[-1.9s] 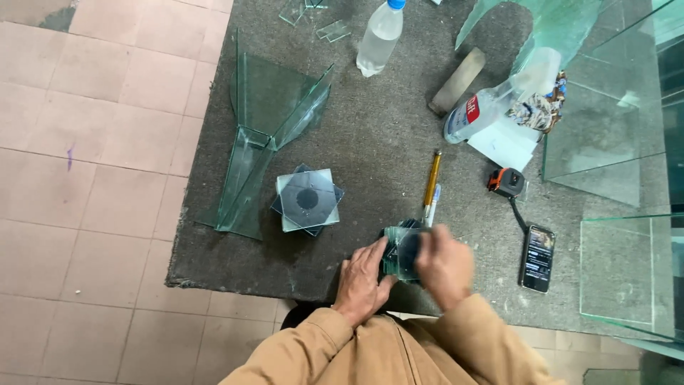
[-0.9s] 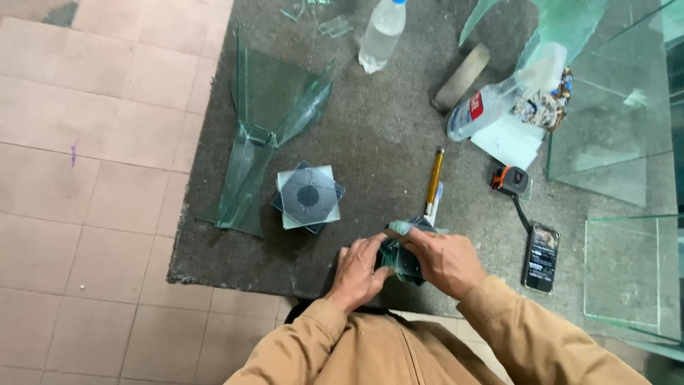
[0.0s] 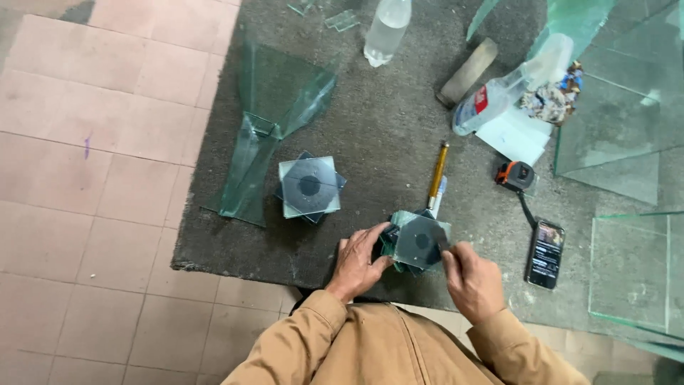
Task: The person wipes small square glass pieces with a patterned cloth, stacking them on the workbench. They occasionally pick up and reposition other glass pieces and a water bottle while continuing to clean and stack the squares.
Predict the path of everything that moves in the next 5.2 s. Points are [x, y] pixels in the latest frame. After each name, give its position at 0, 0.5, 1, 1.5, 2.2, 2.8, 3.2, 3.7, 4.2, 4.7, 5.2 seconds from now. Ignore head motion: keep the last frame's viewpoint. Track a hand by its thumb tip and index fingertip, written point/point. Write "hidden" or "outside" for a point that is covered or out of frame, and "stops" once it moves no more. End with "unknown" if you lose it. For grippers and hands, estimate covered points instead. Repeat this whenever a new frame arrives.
thin metal scraper blade: [441, 242] [414, 257] [420, 254] [434, 250] [412, 249] [423, 253] [406, 258] [410, 258] [415, 255] [406, 257] [462, 241]
right hand: [441, 254]/[447, 261] [422, 270]/[431, 277] [423, 269]/[430, 277] [425, 266]/[430, 272] [411, 267]/[419, 276] [414, 266]/[421, 276] [412, 271]/[419, 279] [415, 270]/[422, 276] [416, 272]/[422, 279] [406, 268]/[415, 280] [464, 253]/[468, 263]

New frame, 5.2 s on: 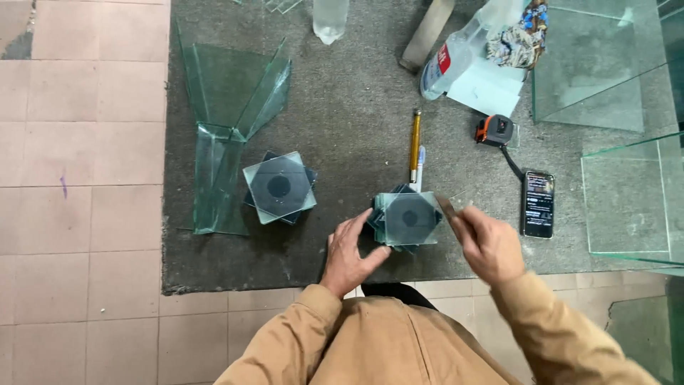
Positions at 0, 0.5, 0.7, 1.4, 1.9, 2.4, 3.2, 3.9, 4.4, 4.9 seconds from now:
thin metal scraper blade: [447, 210] [422, 216] [422, 222] [422, 231] [434, 232] [422, 229] [462, 211] [420, 202] [419, 232] [421, 208]
left hand: [387, 254]/[371, 212] [392, 240]/[375, 209] [393, 242]/[373, 209] [399, 248]/[375, 209] stops
right hand: [451, 221]/[457, 230] [436, 224]/[439, 231] [437, 240]/[436, 240] [426, 246]/[430, 249] [425, 240]/[431, 250] [417, 244]/[423, 252] [465, 214]/[468, 221] [434, 215]/[434, 219] [430, 235]/[436, 238] [433, 228]/[438, 237]

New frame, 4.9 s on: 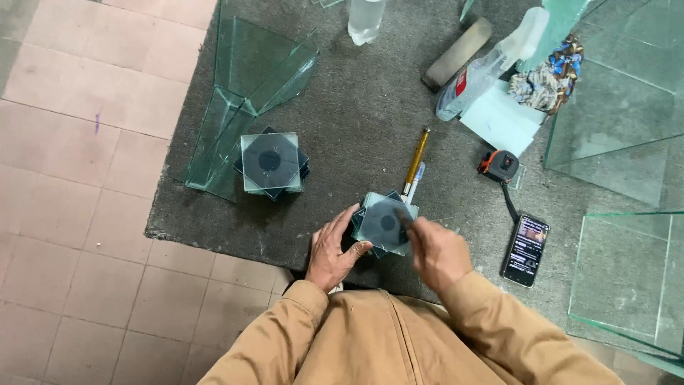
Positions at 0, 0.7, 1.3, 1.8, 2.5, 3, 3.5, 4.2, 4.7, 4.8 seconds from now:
thin metal scraper blade: [404, 220] [431, 203] [435, 263] [433, 204] [386, 209] [384, 208] [377, 208] [392, 212] [389, 204] [393, 198]
left hand: [369, 248]/[358, 208] [374, 246]/[359, 205] [394, 197]/[390, 180] [366, 232]/[358, 229] [366, 241]/[359, 213] [364, 240]/[356, 202] [379, 256]/[360, 204] [385, 254]/[361, 203] stops
right hand: [410, 243]/[413, 253] [432, 220]/[437, 229] [433, 255]/[431, 259] [437, 206]/[433, 209] [392, 214]/[396, 222] [382, 211]/[385, 221] [376, 211]/[381, 217] [394, 209]/[393, 219] [386, 208]/[388, 212] [387, 206]/[391, 210]

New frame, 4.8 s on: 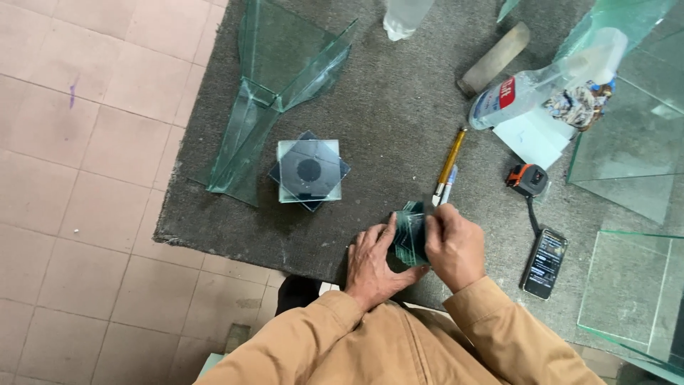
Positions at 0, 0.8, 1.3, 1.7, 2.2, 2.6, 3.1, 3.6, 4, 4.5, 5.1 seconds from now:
twisted stack of glass squares: [419, 234] [420, 233] [422, 234] [421, 234] [420, 234] [417, 234] [419, 233] [418, 236] [422, 239] [419, 239] [397, 219]
thin metal scraper blade: [430, 212] [425, 213] [427, 212] [419, 213] [436, 208] [416, 218] [425, 212] [426, 211] [426, 213] [426, 199] [399, 173]
left hand: [424, 270]/[394, 214] [425, 269]/[400, 219] [427, 270]/[400, 219] [423, 268]/[399, 218] [425, 267]/[400, 218] [425, 270]/[402, 220] [423, 267]/[398, 217] [425, 269]/[402, 220] [426, 269]/[402, 219] [423, 267]/[401, 221] [390, 258]/[386, 227]

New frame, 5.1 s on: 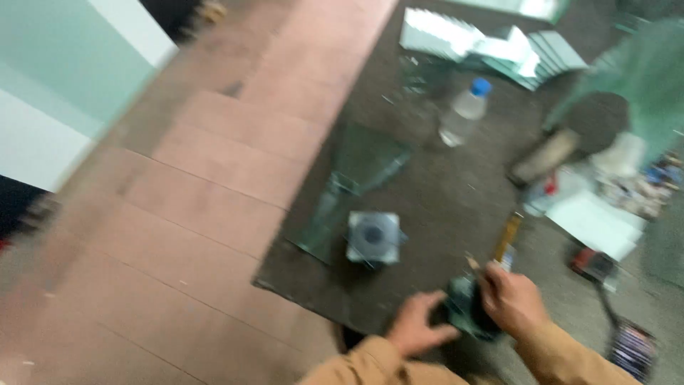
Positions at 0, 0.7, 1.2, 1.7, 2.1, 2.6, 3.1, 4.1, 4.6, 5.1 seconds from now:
twisted stack of glass squares: [471, 306] [497, 328] [499, 327] [493, 328] [500, 326] [495, 326] [513, 326] [500, 325] stops
thin metal scraper blade: [474, 265] [515, 312] [492, 309] [497, 298] [488, 316] [502, 301] outside [539, 335] [497, 341] [494, 344]
left hand: [464, 344]/[461, 314] [471, 348]/[461, 313] [473, 327]/[465, 316] [474, 322]/[464, 316] [475, 324]/[464, 318] [473, 323]/[463, 319] [500, 333]/[487, 284] [501, 369]/[469, 294] [495, 357]/[473, 306] [490, 353]/[472, 308]
right hand: [488, 308]/[497, 313] [523, 320]/[524, 327] [498, 319]/[500, 328] [495, 318]/[503, 323] [495, 322]/[500, 328] [499, 327]/[505, 333] outside [533, 349]/[536, 357] [499, 357]/[505, 366] [504, 356]/[510, 368]

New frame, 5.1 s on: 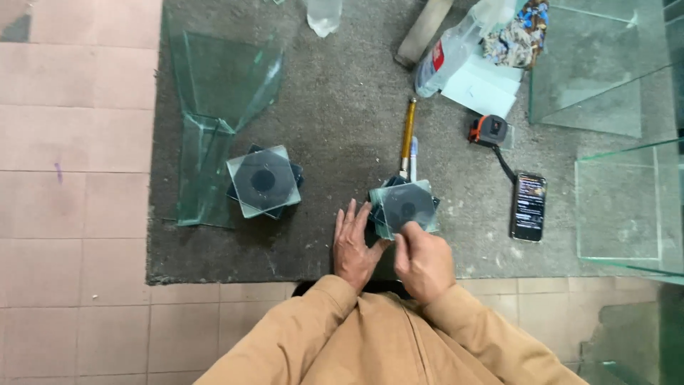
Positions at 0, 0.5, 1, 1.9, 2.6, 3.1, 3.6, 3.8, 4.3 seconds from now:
thin metal scraper blade: [398, 231] [406, 224] [407, 240] [449, 217] [392, 230] [455, 226] [425, 242] [427, 239] [433, 232]
left hand: [396, 240]/[371, 206] [395, 239]/[370, 206] [395, 242]/[371, 203] [416, 224]/[366, 185] [390, 246]/[369, 207] [405, 247]/[378, 186] [367, 258]/[348, 204] [351, 243]/[340, 212] [357, 249]/[343, 226]
right hand: [408, 237]/[414, 246] [409, 240]/[415, 248] [408, 255]/[413, 263] [454, 234]/[456, 230] [413, 248]/[414, 246] [456, 246]/[455, 248] [448, 251]/[442, 253] [462, 246]/[459, 252] [448, 235]/[452, 239]

